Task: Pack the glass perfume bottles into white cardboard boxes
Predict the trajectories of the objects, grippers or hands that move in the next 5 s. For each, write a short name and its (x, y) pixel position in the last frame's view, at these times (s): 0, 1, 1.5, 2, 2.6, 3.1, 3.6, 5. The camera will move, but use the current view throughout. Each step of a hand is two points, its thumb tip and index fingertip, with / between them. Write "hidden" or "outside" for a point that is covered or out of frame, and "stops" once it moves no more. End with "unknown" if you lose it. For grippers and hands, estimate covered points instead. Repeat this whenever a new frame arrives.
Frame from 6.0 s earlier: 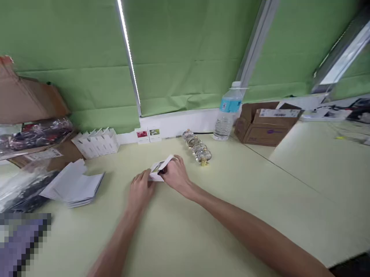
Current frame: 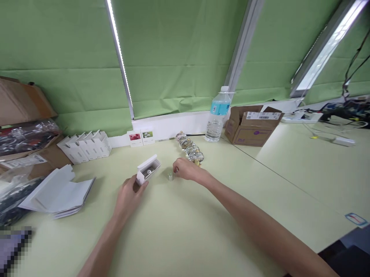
small white perfume box with green picture: (149, 170) (152, 176) (153, 176) (154, 175) (154, 174) (155, 172) (149, 169) (147, 171)
clear glass perfume bottle: (149, 172) hidden hidden hidden (160, 173) (161, 169) (172, 164) hidden
right hand: (180, 175)/(176, 174) (160, 174)/(161, 178) (161, 177)/(164, 182) (161, 177)/(162, 180) (162, 175)/(164, 179) (167, 164)/(168, 168) (182, 156)/(182, 161) (159, 171)/(158, 171)

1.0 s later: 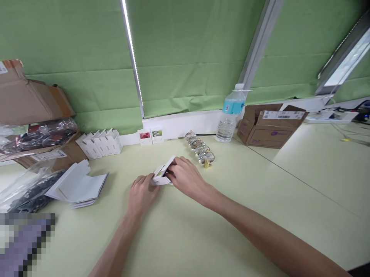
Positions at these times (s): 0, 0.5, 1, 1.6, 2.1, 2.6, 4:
small white perfume box with green picture: (162, 174) (163, 174) (164, 173) (164, 172) (164, 171) (159, 167) (158, 169)
clear glass perfume bottle: hidden hidden hidden (170, 172) (171, 168) (184, 163) hidden
right hand: (170, 172)/(171, 177) (171, 176)/(174, 181) (171, 175)/(171, 179) (172, 173)/(174, 177) (177, 162)/(178, 167) (194, 155)/(193, 160) (170, 169)/(168, 170)

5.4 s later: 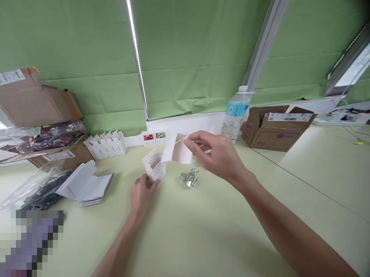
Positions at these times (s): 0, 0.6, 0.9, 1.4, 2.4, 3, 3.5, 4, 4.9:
folded white cardboard insert: (178, 149) (188, 174) (186, 184) (185, 169) (82, 178) (88, 178) (89, 179) (91, 178) (89, 181)
left hand: (157, 181)/(152, 180) (152, 180)/(146, 171) (174, 193)/(172, 179) (180, 199)/(168, 170) (86, 185)/(71, 179) (82, 194)/(83, 184) (87, 193)/(82, 180) (86, 194)/(84, 177) (88, 198)/(83, 194)
right hand: (189, 143)/(187, 145) (191, 155)/(180, 158) (190, 150)/(178, 152) (201, 132)/(195, 125) (181, 150)/(176, 149) (177, 157)/(171, 155) (177, 158)/(171, 157) (177, 158)/(172, 158) (175, 161)/(170, 162)

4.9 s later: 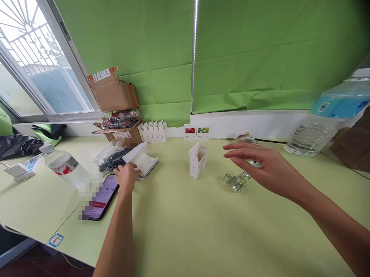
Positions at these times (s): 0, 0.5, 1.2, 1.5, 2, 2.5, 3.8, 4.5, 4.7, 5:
small white perfume box with green picture: (198, 161) (198, 161) (198, 161) (198, 161) (196, 159) (171, 142) (167, 133) stops
left hand: (140, 171)/(135, 167) (145, 167)/(140, 168) (148, 154)/(146, 159) (182, 165)/(179, 154) (196, 173)/(192, 169) (175, 153)/(171, 153) (171, 139)/(166, 144) (175, 143)/(171, 150) (176, 147)/(174, 155) (180, 160)/(177, 169)
right hand: (234, 158)/(225, 158) (230, 161)/(222, 160) (219, 169)/(211, 158) (209, 177)/(202, 159) (203, 186)/(203, 191) (195, 192)/(195, 198) (195, 193)/(195, 198) (195, 192)/(195, 197) (195, 192)/(195, 198) (219, 177)/(216, 180)

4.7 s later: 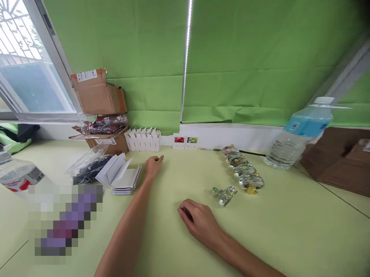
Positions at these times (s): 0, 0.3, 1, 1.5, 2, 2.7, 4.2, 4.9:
clear glass perfume bottle: (228, 196) (228, 196) (229, 196) (232, 197) (262, 188) (258, 189) (258, 192) (258, 192)
small silver spray nozzle: (221, 192) (221, 192) (221, 192) (221, 192) (221, 192) (221, 192) (254, 196) (266, 205)
left hand: (164, 157)/(162, 166) (168, 172)/(164, 182) (170, 183)/(167, 191) (172, 185)/(168, 192) (173, 187)/(168, 192) stops
right hand: (182, 210)/(182, 216) (207, 195)/(204, 197) (227, 203)/(232, 184) (226, 203)/(234, 189) (256, 191)/(267, 183) (251, 194)/(270, 196) (260, 202)/(253, 205) (277, 214)/(269, 212)

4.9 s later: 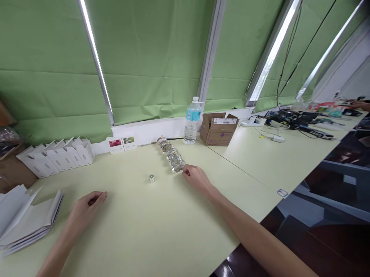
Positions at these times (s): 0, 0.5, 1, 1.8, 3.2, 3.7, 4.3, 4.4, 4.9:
small green perfume cap: (151, 178) (151, 178) (151, 178) (152, 178) (182, 171) stops
left hand: (109, 195)/(106, 201) (109, 195)/(106, 200) (109, 195)/(106, 199) (108, 196)/(107, 197) (106, 194)/(106, 201) (103, 194)/(104, 201) (103, 192)/(103, 201) (103, 191)/(103, 201) (105, 189)/(103, 200)
right hand: (187, 173)/(184, 174) (186, 171)/(184, 175) (187, 172)/(185, 175) (153, 183)/(153, 176) (164, 197)/(172, 203) (149, 191)/(157, 197) (125, 162)/(125, 157) (123, 155)/(121, 148) (118, 146)/(114, 139)

